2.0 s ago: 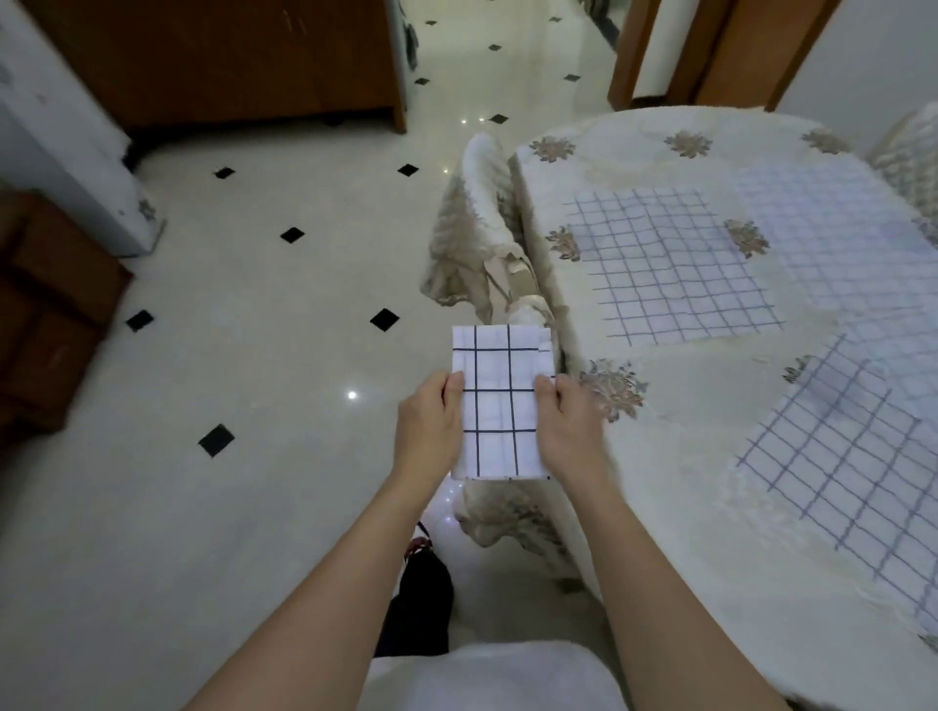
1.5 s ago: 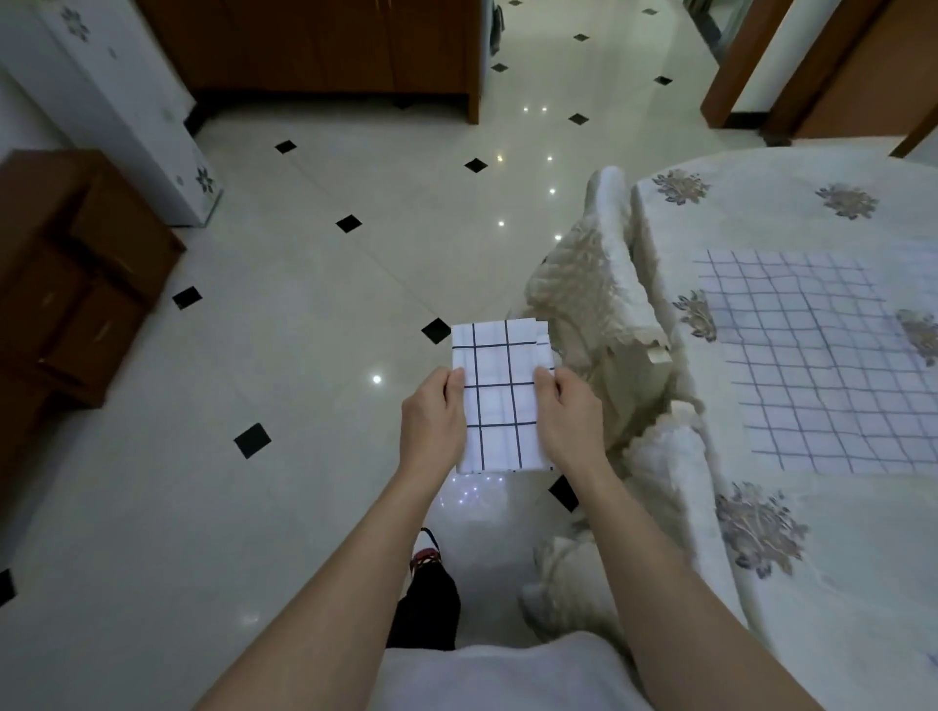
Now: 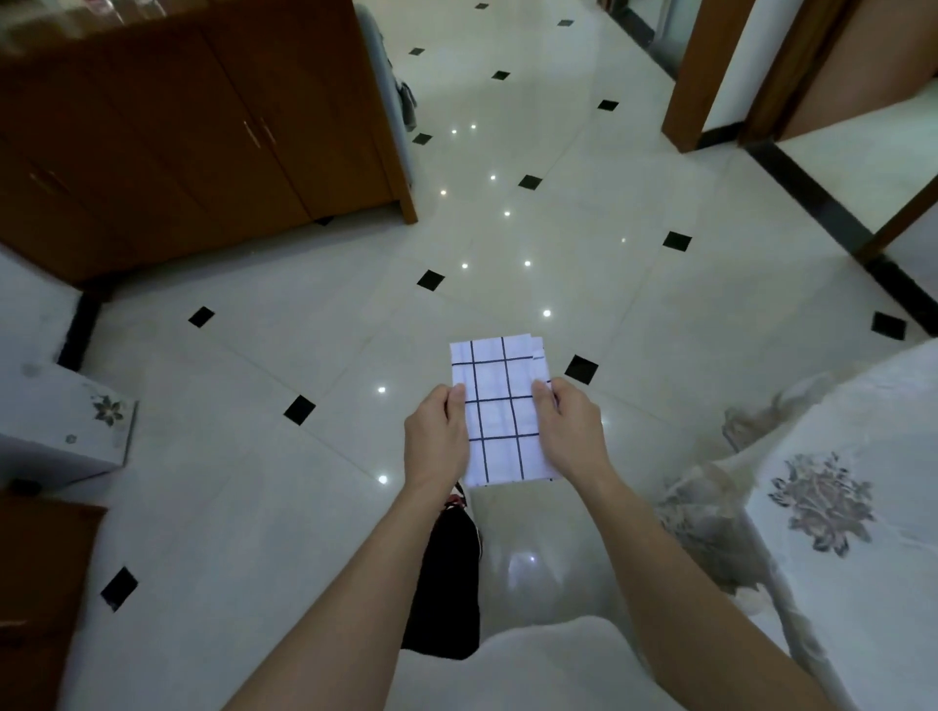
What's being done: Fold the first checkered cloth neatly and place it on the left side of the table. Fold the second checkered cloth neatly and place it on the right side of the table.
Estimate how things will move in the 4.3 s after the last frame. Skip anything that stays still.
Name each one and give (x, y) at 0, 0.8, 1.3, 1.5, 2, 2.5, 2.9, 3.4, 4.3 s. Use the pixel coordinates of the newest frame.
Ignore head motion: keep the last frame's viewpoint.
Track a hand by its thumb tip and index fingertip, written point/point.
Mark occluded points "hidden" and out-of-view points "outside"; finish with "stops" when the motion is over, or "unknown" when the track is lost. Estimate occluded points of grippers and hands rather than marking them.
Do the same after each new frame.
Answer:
white checkered cloth: (503, 409) (618, 219) (833, 186) (928, 216) outside (898, 475) (878, 541) (880, 561) (883, 555)
left hand: (453, 387)/(455, 423) (598, 175)/(579, 197) (836, 133)/(807, 147) outside/(910, 174) outside outside outside outside outside
right hand: (543, 383)/(544, 416) (658, 203)/(646, 225) (892, 179)/(865, 198) outside outside (914, 497)/(884, 462) (880, 567)/(857, 533) (877, 591)/(854, 562) outside

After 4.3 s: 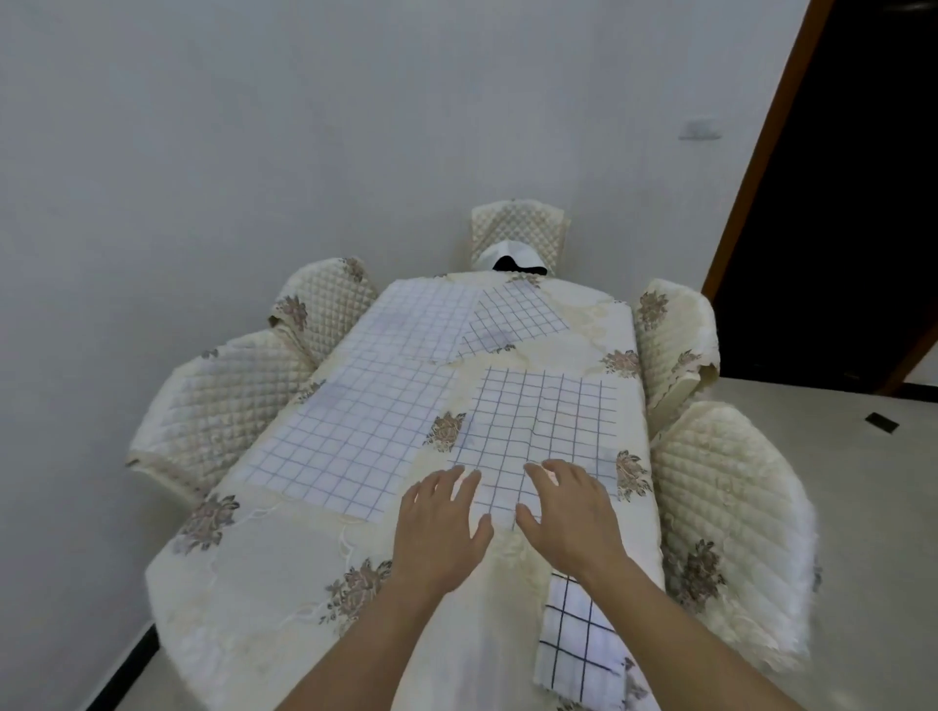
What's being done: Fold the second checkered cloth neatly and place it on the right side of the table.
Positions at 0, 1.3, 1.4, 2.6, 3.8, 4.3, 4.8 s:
left hand: (489, 517)/(476, 481) outside outside (749, 355)/(720, 350) (638, 481)/(602, 482) (625, 489)/(592, 489) (619, 496)/(595, 494)
right hand: (520, 507)/(529, 472) outside outside (762, 352)/(745, 339) (624, 421)/(589, 412) (624, 428)/(590, 425) (618, 427)/(594, 426)

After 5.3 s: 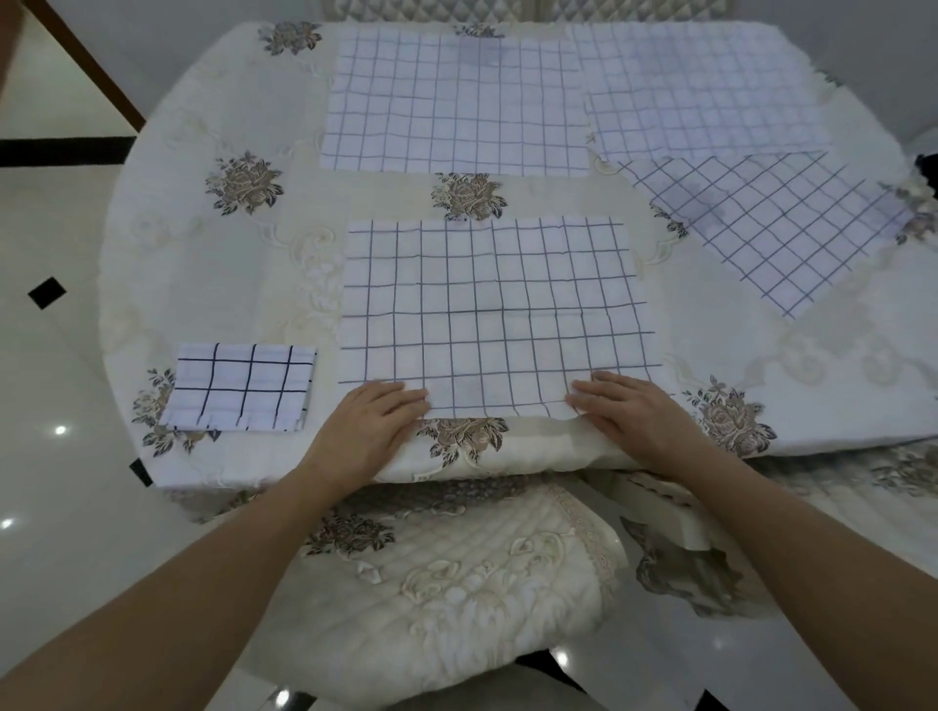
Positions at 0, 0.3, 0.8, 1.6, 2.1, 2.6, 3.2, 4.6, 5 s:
white checkered cloth: (495, 317) (507, 352) (507, 383) (499, 358) (496, 347) (504, 353) (502, 353) (496, 358) (497, 359)
left hand: (416, 420)/(424, 405) (424, 451)/(434, 439) (387, 438)/(367, 473) (384, 289)/(371, 295) (408, 400)/(396, 347) (381, 401)/(383, 353) (389, 409)/(374, 356) (434, 364)/(415, 317) (509, 329)/(506, 301)
right hand: (588, 412)/(575, 401) (618, 442)/(599, 436) (633, 419)/(622, 426) (590, 296)/(590, 291) (489, 403)/(498, 338) (507, 405)/(516, 346) (508, 400)/(517, 342) (615, 349)/(643, 312) (659, 359)/(690, 332)

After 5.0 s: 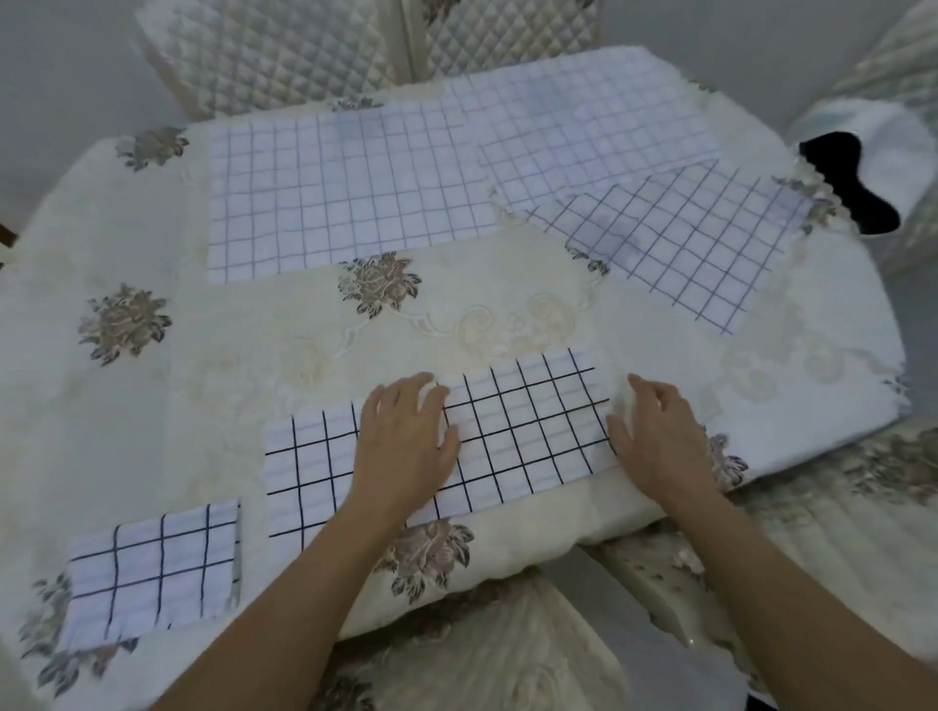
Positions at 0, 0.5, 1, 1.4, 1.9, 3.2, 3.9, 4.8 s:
white checkered cloth: (447, 452) (490, 452) (495, 445) (545, 431) (538, 419) (453, 463) (439, 472) (449, 458)
left hand: (448, 429)/(438, 397) (586, 398)/(610, 392) (589, 401)/(619, 393) (652, 367)/(644, 370) (552, 494)/(558, 471) (389, 589)/(385, 521) (337, 525)/(339, 495) (438, 496)/(412, 448)
right hand: (613, 418)/(636, 380) (611, 419)/(636, 417) (610, 414)/(615, 416) (670, 381)/(673, 393) (676, 357)/(692, 392) (423, 497)/(431, 474) (368, 529)/(385, 485) (480, 443)/(499, 380)

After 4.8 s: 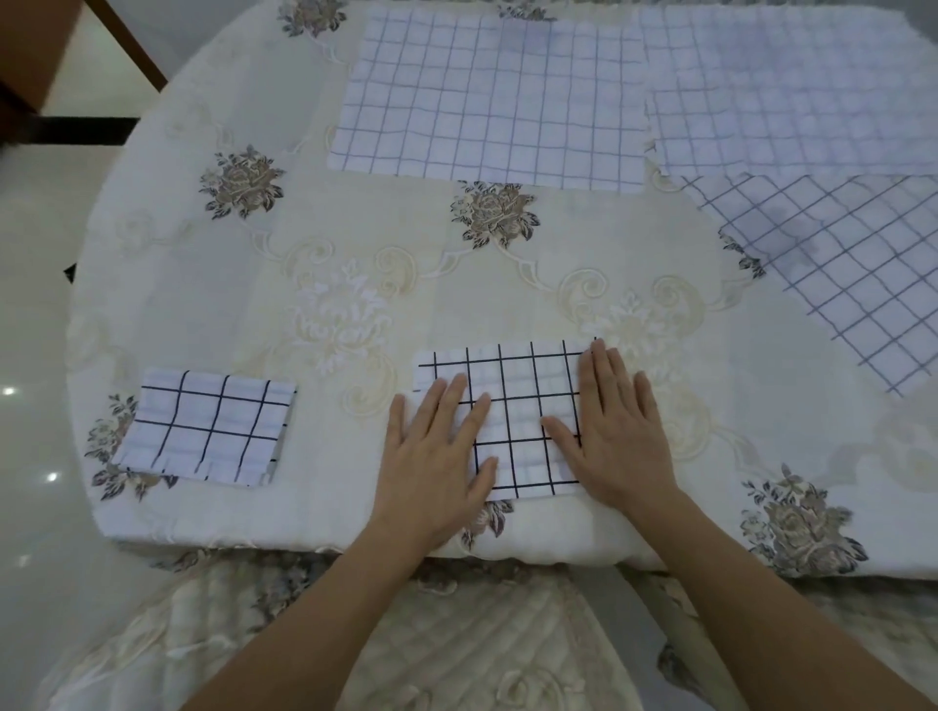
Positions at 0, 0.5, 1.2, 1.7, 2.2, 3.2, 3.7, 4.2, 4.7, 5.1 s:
white checkered cloth: (513, 419) (514, 421) (516, 422) (511, 423) (513, 446) (538, 406) (579, 382) (579, 379) (540, 378) (530, 390)
left hand: (490, 455)/(478, 396) (498, 418)/(486, 368) (498, 452)/(463, 371) (493, 446)/(466, 372) (583, 386)/(623, 393) (509, 501)/(530, 487) (569, 497)/(588, 464) (586, 487)/(595, 454) (565, 497)/(572, 464) (478, 489)/(486, 430)
right hand: (552, 415)/(594, 357) (552, 395)/(592, 338) (549, 441)/(598, 383) (576, 424)/(625, 377) (633, 454)/(649, 448) (633, 440)/(640, 445) (681, 410)/(687, 410) (680, 398)/(682, 404) (561, 429)/(560, 429) (533, 438)/(535, 440)

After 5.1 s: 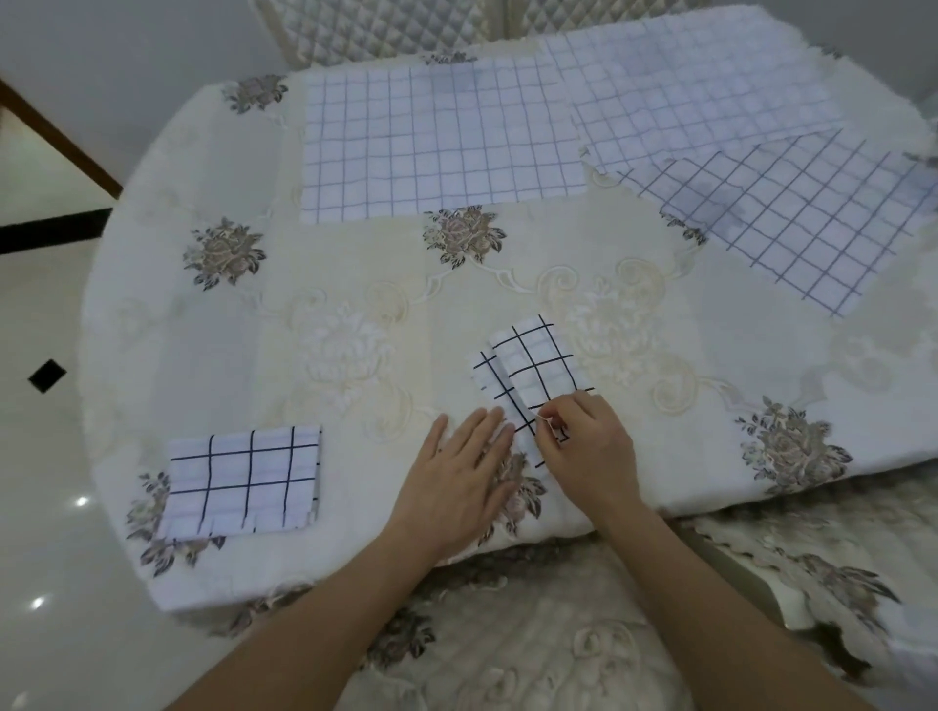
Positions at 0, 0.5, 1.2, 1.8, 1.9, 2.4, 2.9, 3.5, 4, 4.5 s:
white checkered cloth: (533, 381) (536, 392) (545, 396) (524, 402) (528, 401) (529, 400) (532, 399) stops
left hand: (509, 480)/(502, 427) (509, 482)/(501, 429) (519, 398)/(510, 351) (516, 394)/(488, 347) (522, 397)/(489, 349) (558, 441)/(499, 391) (558, 445)/(500, 393) (553, 396)/(513, 354) (531, 407)/(491, 358) (516, 405)/(472, 367)
right hand: (546, 423)/(549, 424) (532, 442)/(523, 427) (531, 442)/(519, 429) (509, 393)/(522, 335) (524, 394)/(538, 330) (529, 389)/(537, 332) (550, 433)/(543, 377) (576, 431)/(569, 374) (501, 412)/(497, 352) (544, 378)/(549, 327)

